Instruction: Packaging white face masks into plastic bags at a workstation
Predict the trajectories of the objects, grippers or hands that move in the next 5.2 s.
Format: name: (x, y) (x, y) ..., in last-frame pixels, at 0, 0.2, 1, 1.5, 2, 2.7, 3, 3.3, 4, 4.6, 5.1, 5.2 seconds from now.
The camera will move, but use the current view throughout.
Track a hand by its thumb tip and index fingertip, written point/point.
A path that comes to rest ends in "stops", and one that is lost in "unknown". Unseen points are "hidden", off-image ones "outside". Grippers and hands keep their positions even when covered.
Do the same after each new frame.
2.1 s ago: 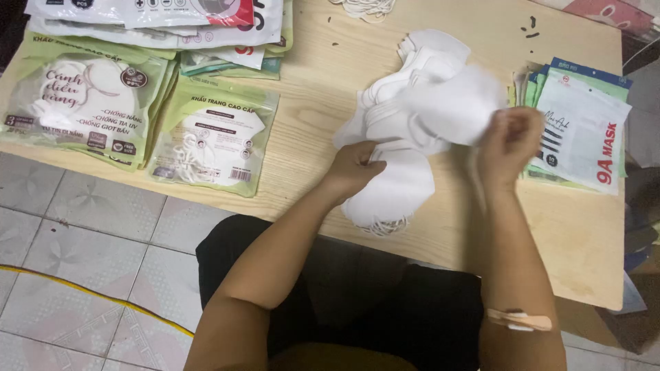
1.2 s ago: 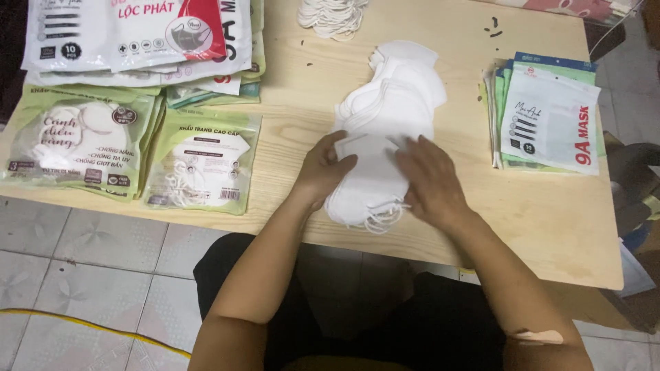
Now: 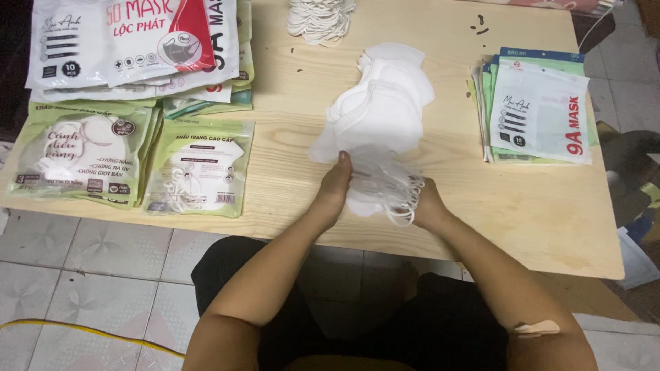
stack of white face masks: (379, 183) (379, 193) (367, 181) (347, 173) (347, 181) stops
left hand: (345, 147)/(354, 158) (339, 122)/(352, 138) (357, 172)/(349, 149) (309, 140)/(327, 126) (320, 131)/(334, 140) (325, 122)/(357, 129) (328, 125)/(356, 132) (327, 126)/(355, 132) (330, 127)/(348, 134) stops
right hand: (384, 213)/(389, 187) (389, 192)/(393, 169) (377, 183)/(379, 159) (348, 177)/(358, 162) (372, 173)/(363, 160) (379, 167)/(366, 161) (371, 179)/(367, 164) (377, 171)/(363, 165) (374, 175)/(366, 161) (375, 175)/(366, 160) (372, 179)/(368, 153) (376, 175)/(371, 150)

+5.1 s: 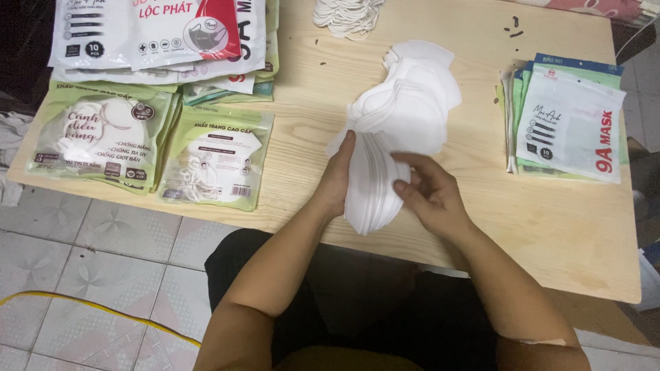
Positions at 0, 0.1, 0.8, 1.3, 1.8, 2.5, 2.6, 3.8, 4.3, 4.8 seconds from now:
stack of white face masks: (373, 183) (373, 184) (374, 183) (376, 183) (376, 183) (376, 184) (376, 183) (466, 85) (389, 146) (365, 132)
left hand: (354, 128)/(371, 134) (356, 126)/(370, 133) (356, 128)/(373, 135) (359, 129)/(374, 135) (357, 129)/(369, 136) (359, 129)/(374, 134) (359, 130)/(372, 135) (374, 154)/(369, 141) (384, 187)/(386, 143) (362, 147)/(351, 126)
right hand: (397, 184)/(395, 157) (402, 181)/(398, 154) (399, 182)/(393, 162) (398, 183)/(398, 152) (393, 184)/(394, 160) (395, 184)/(396, 154) (396, 182)/(391, 159) (493, 113)/(516, 104) (421, 153)/(430, 135) (399, 156)/(410, 140)

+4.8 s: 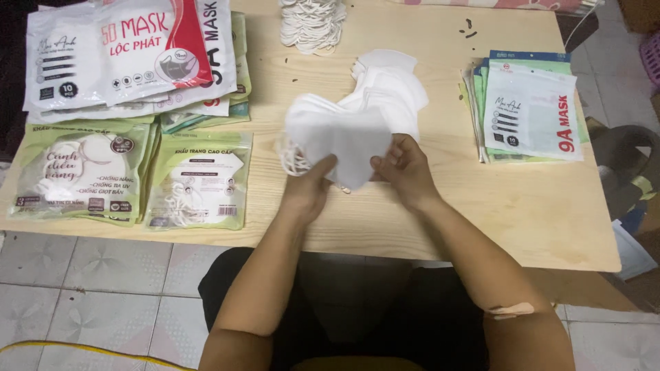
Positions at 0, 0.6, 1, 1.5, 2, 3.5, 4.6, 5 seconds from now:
stack of white face masks: (338, 140) (283, 118) (273, 116) (247, 128) (248, 142) (452, 199) (377, 259) (369, 259)
white 9A MASK plastic bag: (533, 111) (533, 111) (531, 112) (448, 182) (319, 219) (331, 210) (329, 205) (326, 214)
left hand: (337, 155)/(324, 136) (285, 134)/(268, 114) (276, 136)/(259, 118) (251, 143)/(234, 128) (249, 153)/(236, 135) (390, 222)/(369, 205) (357, 213)/(358, 203) (352, 228)/(355, 202)
right hand: (373, 159)/(382, 142) (402, 136)/(412, 133) (487, 145)/(506, 136) (430, 152)/(432, 126) (342, 132)/(326, 134) (473, 204)/(466, 179) (384, 247)/(354, 219) (372, 247)/(348, 236)

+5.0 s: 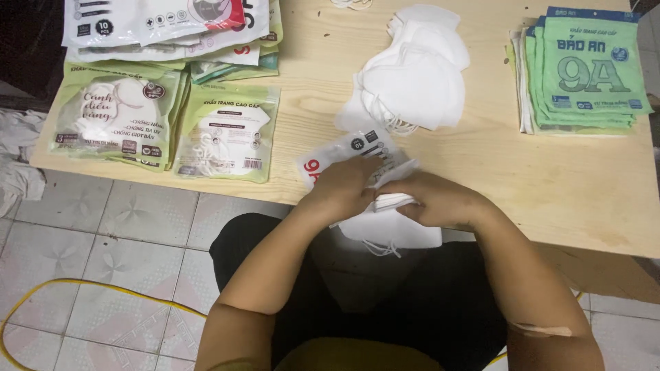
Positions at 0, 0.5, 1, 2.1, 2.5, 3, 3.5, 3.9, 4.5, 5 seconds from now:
stack of white face masks: (392, 221) (401, 224) (435, 213) hidden hidden hidden hidden hidden hidden hidden
white 9A MASK plastic bag: (353, 165) (375, 164) (377, 152) (373, 166) (370, 170) (363, 173) (361, 172) (434, 163) (411, 173) (462, 135)
left hand: (376, 188)/(381, 163) (354, 162)/(360, 143) (376, 176)/(383, 157) (404, 185)/(408, 163) (429, 210)/(423, 164) (374, 229)/(394, 185) (380, 213)/(397, 188) (377, 176)/(393, 167) (367, 136)/(363, 143) (379, 164)/(378, 158)
right hand: (397, 208)/(372, 196) (413, 208)/(386, 194) (457, 201)/(451, 181) (406, 183)/(408, 172) (411, 173)/(400, 163) (427, 170)/(413, 153) (414, 167)/(396, 154) (448, 151)/(448, 107) (427, 149)/(429, 139) (488, 114)/(489, 102)

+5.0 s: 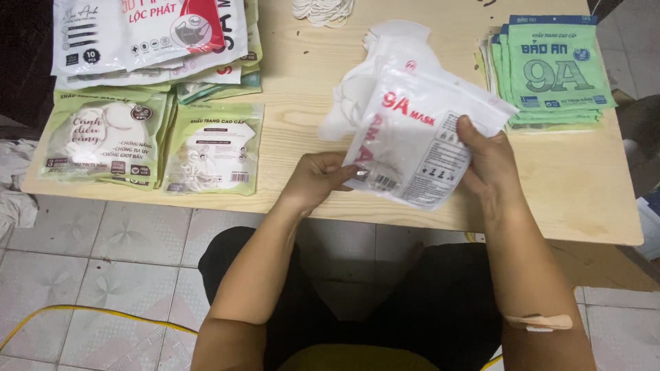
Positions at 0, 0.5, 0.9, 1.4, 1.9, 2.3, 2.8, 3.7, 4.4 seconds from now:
white 9A MASK plastic bag: (423, 134) (385, 169) (372, 158) (373, 161) (396, 122) (349, 155) (321, 110) (201, 137) (201, 137)
left hand: (359, 168)/(359, 163) (361, 158)/(359, 156) (341, 146)/(338, 147) (320, 134)/(324, 132) (331, 158)/(320, 137) (332, 143)/(327, 135) (432, 167)/(429, 144) (361, 107)/(352, 88) (338, 102)/(337, 84)
right hand: (454, 115)/(455, 104) (405, 148)/(409, 139) (406, 158)/(404, 141) (395, 164)/(395, 146) (417, 133)/(423, 115) (374, 161)/(375, 140) (346, 110)/(356, 111) (369, 111)/(369, 102) (402, 97)/(410, 88)

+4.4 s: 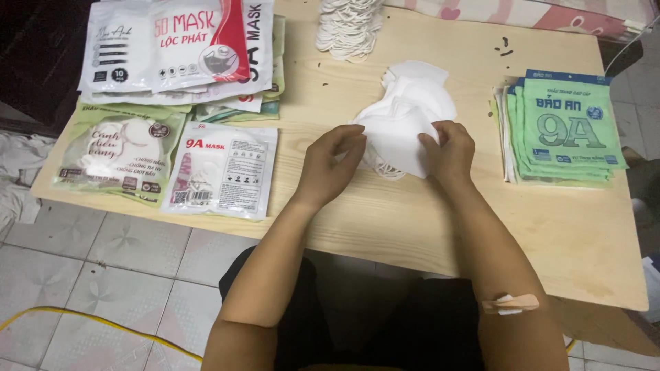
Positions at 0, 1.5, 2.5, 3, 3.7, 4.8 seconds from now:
white face mask: (396, 140) (391, 198) (373, 191) (352, 164) (365, 204) (359, 185)
white face mask: hidden hidden (414, 141) (442, 163) (389, 199) hidden
left hand: (364, 146)/(364, 127) (370, 175)/(376, 171) (366, 169)/(370, 164) (339, 149)/(349, 142) (373, 172)/(379, 165) (353, 159)/(364, 153)
right hand: (424, 136)/(433, 128) (406, 192)/(404, 182) (431, 149)/(463, 120) (465, 146)/(472, 142) (396, 172)/(397, 167) (481, 122)/(491, 121)

